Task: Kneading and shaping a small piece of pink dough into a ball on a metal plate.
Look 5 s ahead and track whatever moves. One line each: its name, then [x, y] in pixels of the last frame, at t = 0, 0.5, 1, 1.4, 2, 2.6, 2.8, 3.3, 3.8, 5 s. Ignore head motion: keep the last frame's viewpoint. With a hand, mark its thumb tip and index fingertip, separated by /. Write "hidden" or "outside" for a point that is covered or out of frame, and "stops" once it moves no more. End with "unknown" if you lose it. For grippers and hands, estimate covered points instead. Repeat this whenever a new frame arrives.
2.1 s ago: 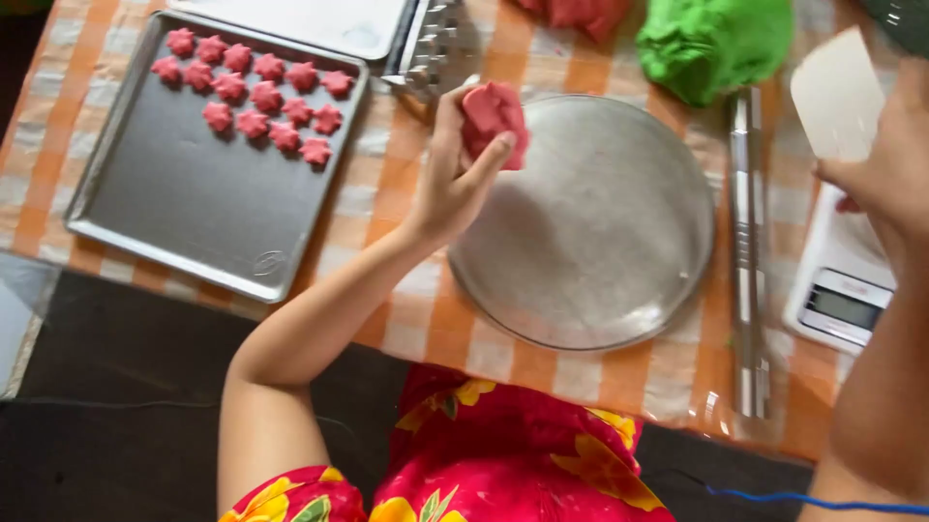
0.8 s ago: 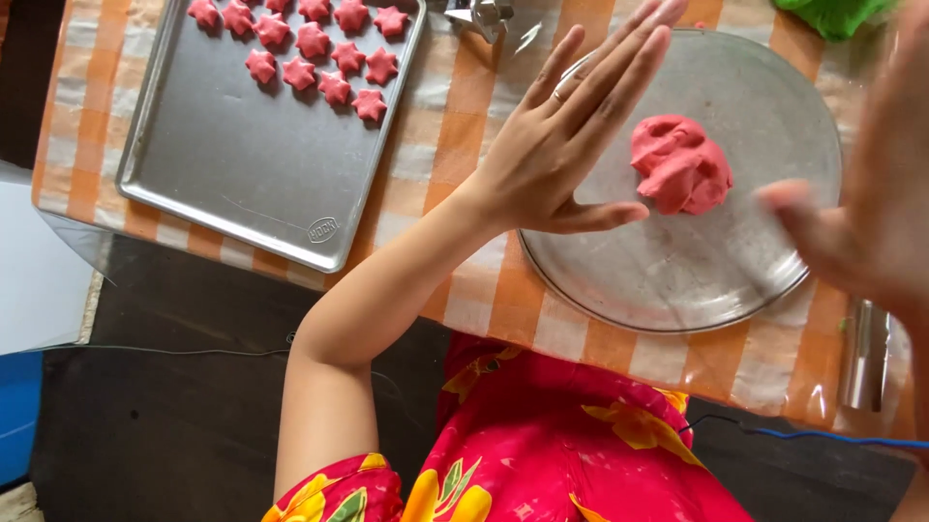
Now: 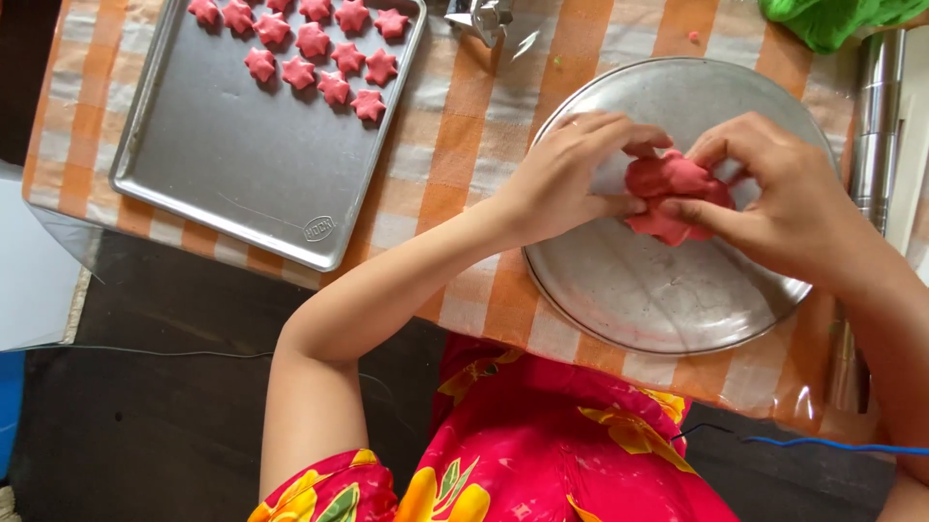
small piece of pink dough: [675, 196] [717, 219] [700, 229] [702, 214] [712, 194] [720, 197] [721, 199] [711, 201] [697, 190] [720, 165]
left hand: [649, 208]/[665, 147] [653, 224]/[687, 192] [694, 235]/[676, 209] [686, 209]/[666, 189] [675, 178]/[664, 166] [669, 183]/[659, 172] [667, 183]/[656, 177] [654, 167]/[633, 188] [653, 163]/[645, 141] [648, 203]/[700, 106]
right hand: [673, 210]/[686, 170] [720, 217]/[746, 171] [708, 240]/[723, 178] [728, 189]/[731, 171] [767, 167]/[767, 156] [801, 164]/[791, 157] [813, 161]/[793, 149] [821, 155]/[797, 167] [766, 147]/[756, 180] [730, 182]/[765, 173]

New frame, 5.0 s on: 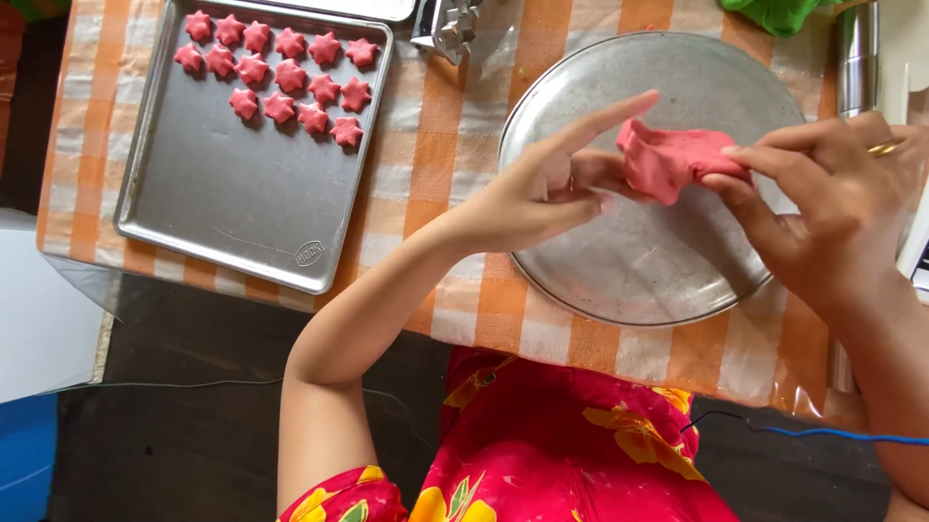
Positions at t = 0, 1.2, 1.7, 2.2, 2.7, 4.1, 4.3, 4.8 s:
small piece of pink dough: [675, 160] [666, 188] [675, 215] [654, 215] [647, 217] [655, 199] [652, 200] [642, 196]
left hand: [610, 203]/[646, 106] [630, 207]/[624, 155] [631, 212]/[624, 184] [630, 237]/[639, 193] [629, 193]/[635, 176] [628, 258]/[646, 171] [632, 262]/[655, 186] [630, 249]/[632, 226]
right hand: [695, 174]/[728, 162] [706, 174]/[725, 125] [721, 179]/[722, 156] [725, 186]/[717, 173] [689, 181]/[689, 163] [707, 234]/[689, 182] [707, 216]/[702, 197] [678, 234]/[685, 228]

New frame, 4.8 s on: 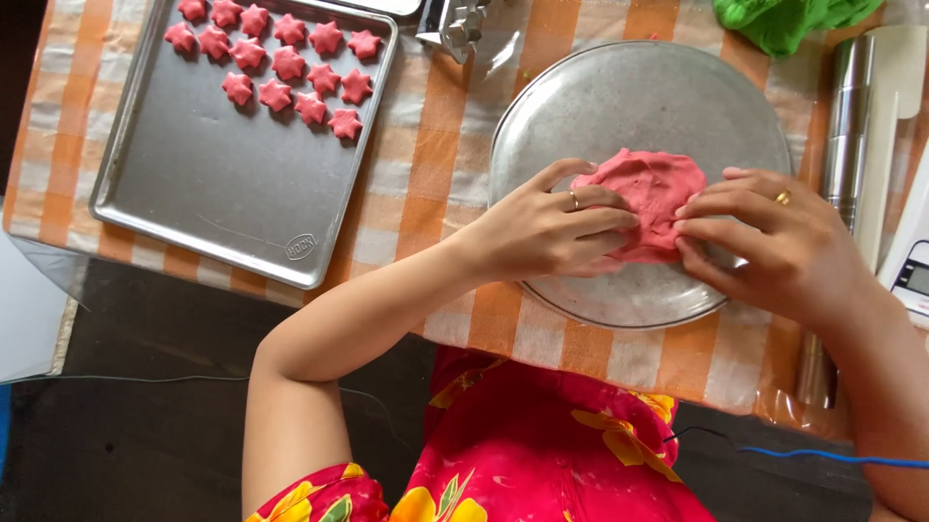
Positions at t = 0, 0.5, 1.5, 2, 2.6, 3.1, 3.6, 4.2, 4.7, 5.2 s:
small piece of pink dough: [643, 204] [642, 204] [647, 192] [653, 163] [643, 186] [654, 174] [650, 156] [648, 188] [653, 164] [661, 147]
left hand: [629, 256]/[632, 233] [616, 279]/[602, 240] [622, 231]/[629, 240] [615, 219]/[635, 191] [613, 224]/[614, 195] [630, 212]/[638, 186] [624, 197]/[638, 135] [625, 215]/[626, 160] [620, 182]/[632, 124] [615, 174]/[631, 107]
right hand: [676, 243]/[684, 238] [646, 267]/[664, 240] [651, 247]/[672, 228] [663, 228]/[673, 202] [673, 232]/[676, 197] [663, 219]/[665, 189] [674, 202]/[684, 152] [661, 225]/[691, 165] [695, 193]/[695, 144] [681, 199]/[707, 123]

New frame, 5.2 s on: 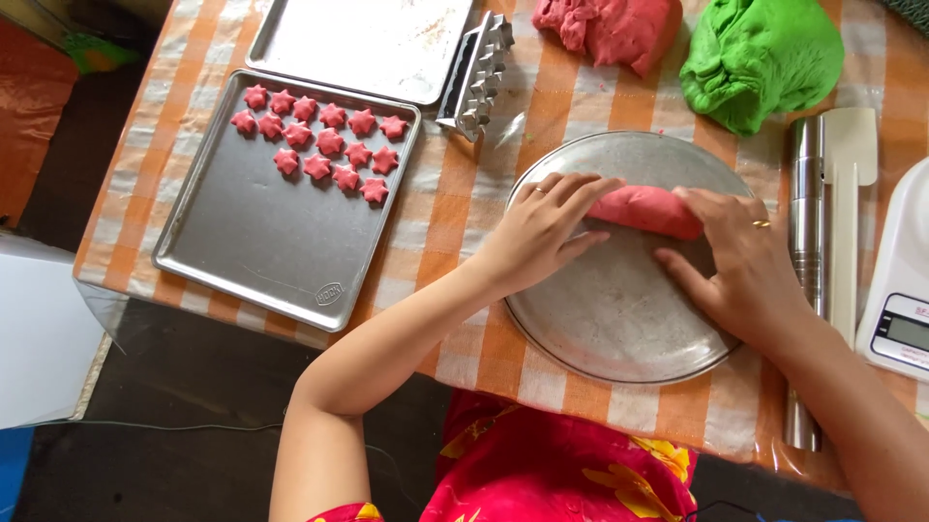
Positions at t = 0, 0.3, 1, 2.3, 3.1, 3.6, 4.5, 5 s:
small piece of pink dough: [644, 210] [652, 234] [656, 260] [650, 259] [652, 261] [634, 257] [658, 245] [654, 242]
left hand: [607, 233]/[615, 178] [594, 220]/[604, 201] [638, 281]/[667, 245] [632, 278]/[648, 268] [633, 273]/[661, 255] [608, 286]/[596, 246] [617, 294]/[624, 288] [631, 290]/[635, 277]
right hand: [667, 255]/[683, 191] [717, 230]/[708, 210] [682, 266]/[683, 219] [683, 264]/[674, 246] [674, 262]/[663, 239] [666, 284]/[669, 220] [634, 304]/[649, 282] [644, 294]/[649, 284]

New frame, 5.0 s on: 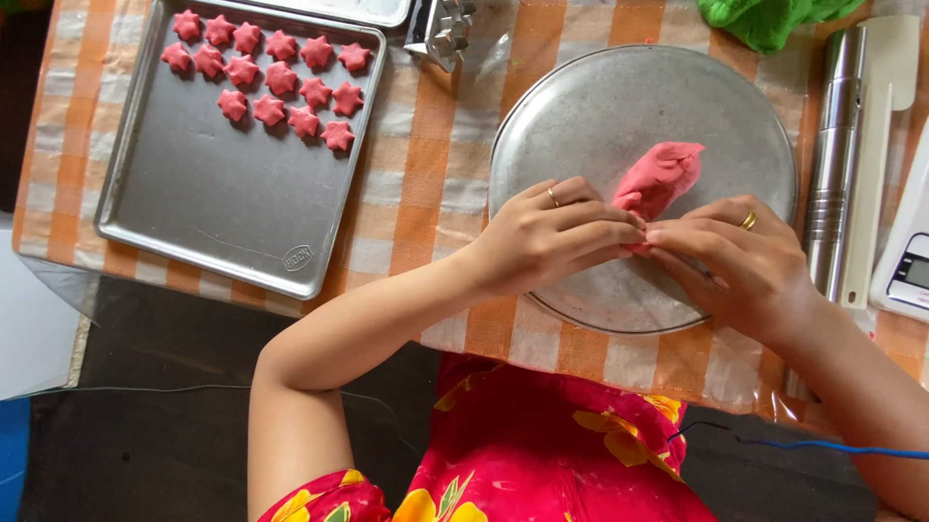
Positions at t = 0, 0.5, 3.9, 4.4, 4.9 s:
small piece of pink dough: [653, 186] [643, 184] [627, 198] stops

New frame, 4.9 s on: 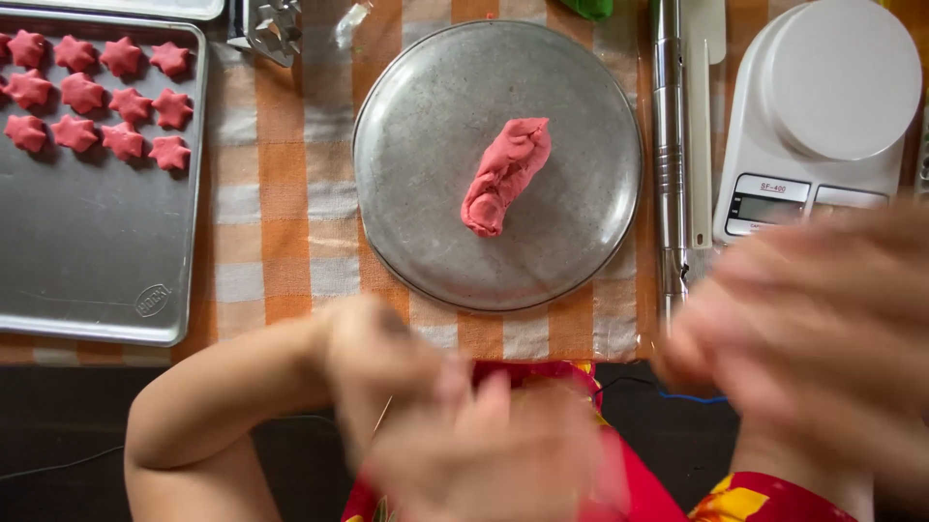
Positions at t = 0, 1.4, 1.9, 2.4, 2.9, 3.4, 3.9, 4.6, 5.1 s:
small piece of pink dough: [505, 175] [516, 161] [523, 182] [523, 159] [522, 151] [527, 142] [552, 114] [553, 92] [576, 191]
left hand: [565, 369]/[585, 375] [486, 219]/[469, 197] [506, 225]/[498, 218] [511, 199]/[489, 170] [503, 190]/[503, 146] [513, 174]/[510, 133] [506, 169]/[520, 101] [473, 130]/[490, 67] [539, 267]/[545, 188]
right hand: [626, 286]/[686, 314] [495, 222]/[497, 192] [507, 234]/[516, 215] [504, 226]/[514, 200] [527, 175]/[545, 125] [528, 186]/[538, 146] [587, 137]/[572, 83] [529, 142]/[552, 59] [599, 141]/[537, 222]

